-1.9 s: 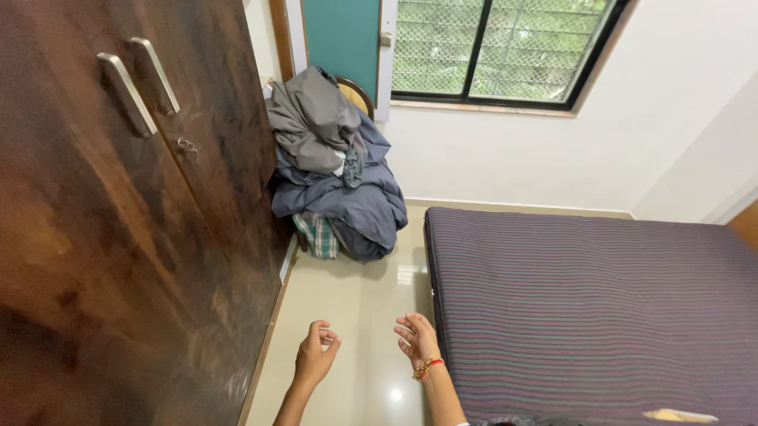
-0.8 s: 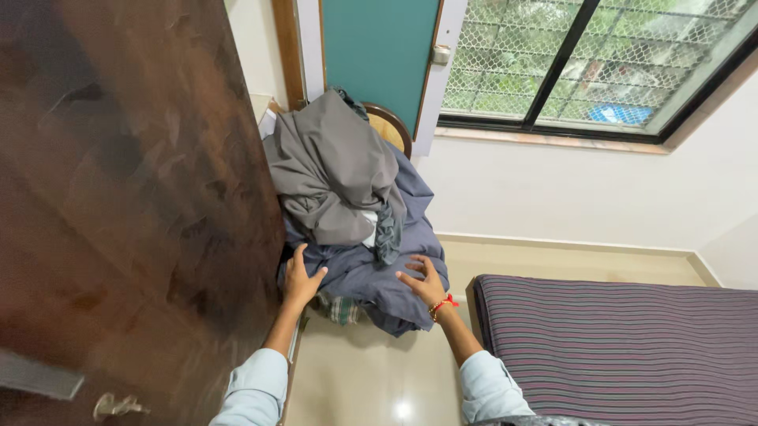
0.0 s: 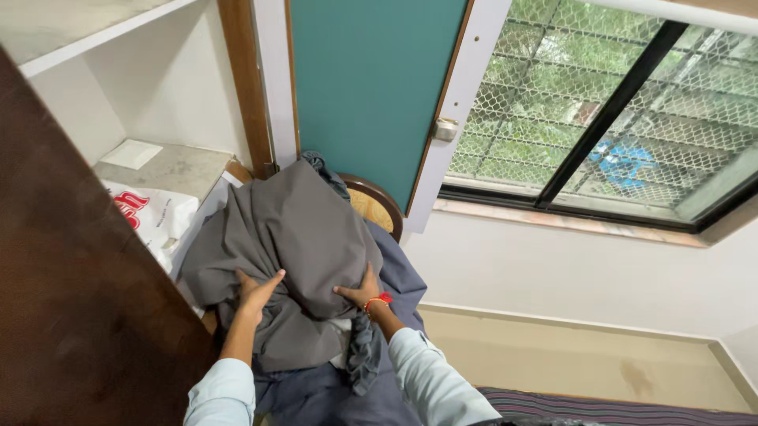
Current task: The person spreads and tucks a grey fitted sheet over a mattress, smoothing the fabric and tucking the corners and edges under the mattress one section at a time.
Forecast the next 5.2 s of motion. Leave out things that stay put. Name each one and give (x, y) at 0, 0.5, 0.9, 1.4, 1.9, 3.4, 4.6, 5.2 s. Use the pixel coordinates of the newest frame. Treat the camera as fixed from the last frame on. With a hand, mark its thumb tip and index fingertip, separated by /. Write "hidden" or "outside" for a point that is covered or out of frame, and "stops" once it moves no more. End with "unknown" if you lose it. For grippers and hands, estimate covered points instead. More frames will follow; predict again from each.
grey fitted sheet: (290, 260) (302, 270) (346, 302) outside outside outside outside outside
left hand: (285, 273)/(235, 270) (287, 263)/(279, 259) (356, 325)/(358, 319) outside outside outside unknown
right hand: (333, 288)/(371, 257) (363, 300)/(358, 303) (350, 373)/(395, 314) outside outside unknown

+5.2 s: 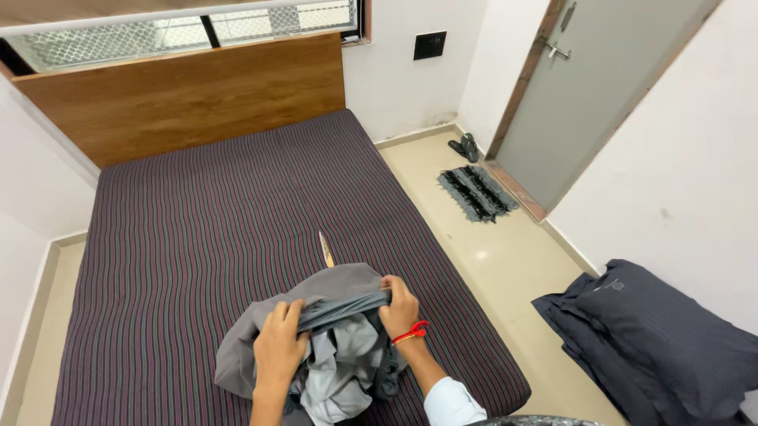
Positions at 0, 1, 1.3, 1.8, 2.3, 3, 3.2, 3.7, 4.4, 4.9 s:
grey fitted sheet: (326, 337) (289, 348) (295, 334) (268, 353) (259, 361) (275, 363) (266, 360) (211, 367) (240, 374) (262, 366)
left hand: (308, 330)/(297, 308) (317, 301)/(311, 283) (221, 296)/(224, 286) (53, 376)/(53, 370) outside (246, 300)/(242, 298) (173, 313)/(169, 315) outside (164, 359)/(122, 354) (239, 291)/(233, 297)
right hand: (386, 301)/(383, 282) (328, 286)/(328, 271) (389, 263)/(382, 250) (416, 220)/(415, 221) (424, 216)/(428, 207) (319, 285)/(309, 276) (347, 273)/(338, 255) (417, 173)/(427, 168) (331, 263)/(336, 257) (351, 260)/(352, 247)

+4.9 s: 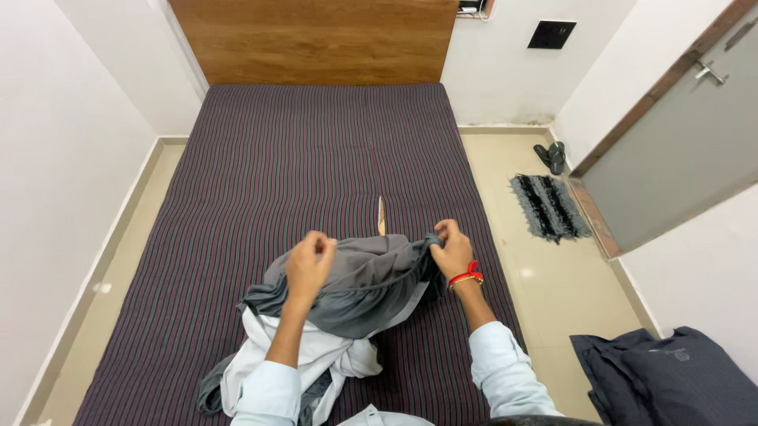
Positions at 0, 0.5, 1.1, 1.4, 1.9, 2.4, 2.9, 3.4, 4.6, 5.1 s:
grey fitted sheet: (332, 314) (332, 307) (285, 314) (275, 327) (229, 352) (243, 346) (283, 324) (272, 325) (274, 338) (285, 334)
left hand: (333, 241)/(326, 244) (294, 240)/(289, 235) (64, 346)/(40, 337) (136, 315)/(132, 319) (181, 313)/(179, 300) (247, 294)/(243, 282) (200, 314)/(194, 297) (294, 295)/(292, 272) (209, 313)/(209, 299) (238, 307)/(218, 284)
right hand: (435, 241)/(438, 228) (474, 239)/(478, 227) (487, 198)/(492, 190) (391, 250)/(392, 242) (282, 274)/(288, 270) (288, 295)/(299, 261) (387, 243)/(383, 235) (313, 300)/(308, 272) (334, 262)/(332, 255) (325, 270)/(327, 252)

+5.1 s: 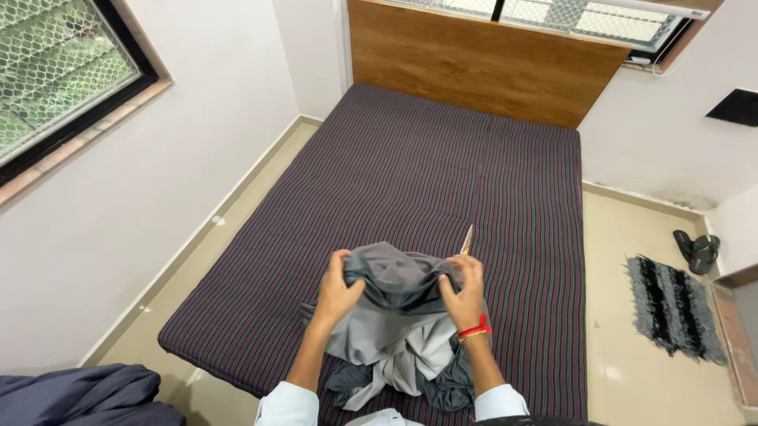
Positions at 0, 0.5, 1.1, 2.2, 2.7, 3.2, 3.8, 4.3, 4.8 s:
grey fitted sheet: (391, 319) (394, 320) (407, 319) (410, 329) (420, 321) (410, 333) (411, 310) (385, 316) (382, 311)
left hand: (358, 280)/(348, 254) (368, 281)/(357, 271) (400, 287)/(400, 278) (390, 276)/(396, 264) (264, 281)/(263, 271) (381, 263)/(383, 251) (248, 254)/(245, 245) (271, 290)/(274, 275) (324, 306)/(326, 267)
right hand: (441, 276)/(447, 261) (438, 271)/(435, 260) (411, 305)/(413, 270) (425, 286)/(431, 286) (619, 268)/(607, 279) (387, 311)/(404, 268) (565, 258)/(569, 259) (483, 339)/(491, 326) (450, 352)/(473, 314)

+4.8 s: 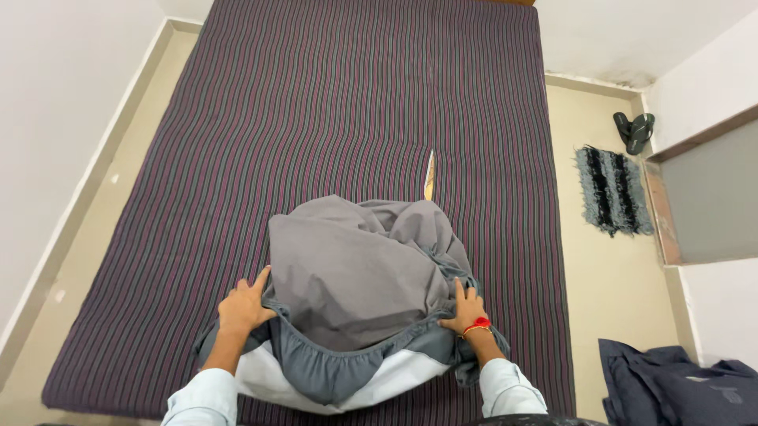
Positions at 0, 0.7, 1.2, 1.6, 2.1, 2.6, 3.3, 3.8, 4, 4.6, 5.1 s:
grey fitted sheet: (353, 302) (372, 306) (352, 109) (343, 192) (348, 210) (340, 214) (345, 224) (336, 202) (318, 188) (333, 203) (332, 233)
left hand: (277, 316)/(267, 266) (299, 341)/(306, 327) (188, 134)/(198, 111) (191, 246)/(194, 227) (206, 316)/(215, 301) (315, 353)/(321, 316) (52, 345)/(35, 340) (120, 188)/(131, 189) (9, 195)/(20, 179) (134, 311)/(132, 292) (130, 349)/(134, 338)
right hand: (440, 326)/(458, 276) (440, 340)/(434, 318) (497, 139)/(508, 102) (461, 262)/(465, 250) (444, 322)/(438, 314) (347, 339)/(348, 326) (471, 345)/(474, 327) (463, 225)/(451, 223) (536, 247)/(544, 253) (466, 334)/(471, 319) (456, 383)/(456, 361)

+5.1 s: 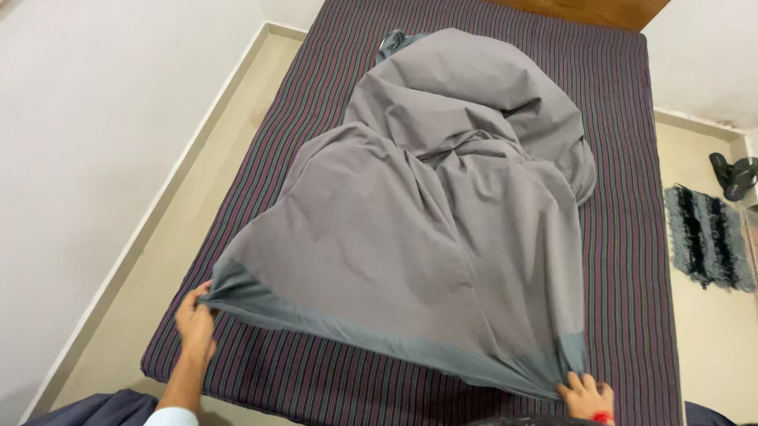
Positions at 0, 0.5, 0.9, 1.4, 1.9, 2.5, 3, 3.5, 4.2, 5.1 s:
grey fitted sheet: (426, 213) (408, 240) (411, 260) (393, 314) (390, 355) (372, 342) (375, 301) (364, 293) (365, 308) (368, 324)
left hand: (209, 304)/(215, 293) (233, 356)/(230, 340) (241, 348)/(230, 338) (230, 364)/(221, 360) (216, 406)/(210, 403) (189, 385)/(193, 363) (122, 341)/(134, 334) (171, 355)/(158, 349) (178, 337)/(171, 325) (259, 347)/(247, 315)
right hand: (555, 401)/(552, 377) (426, 407)/(446, 380) (457, 400)/(468, 383) outside outside outside (264, 411)/(283, 370) (267, 405)/(275, 379) outside outside

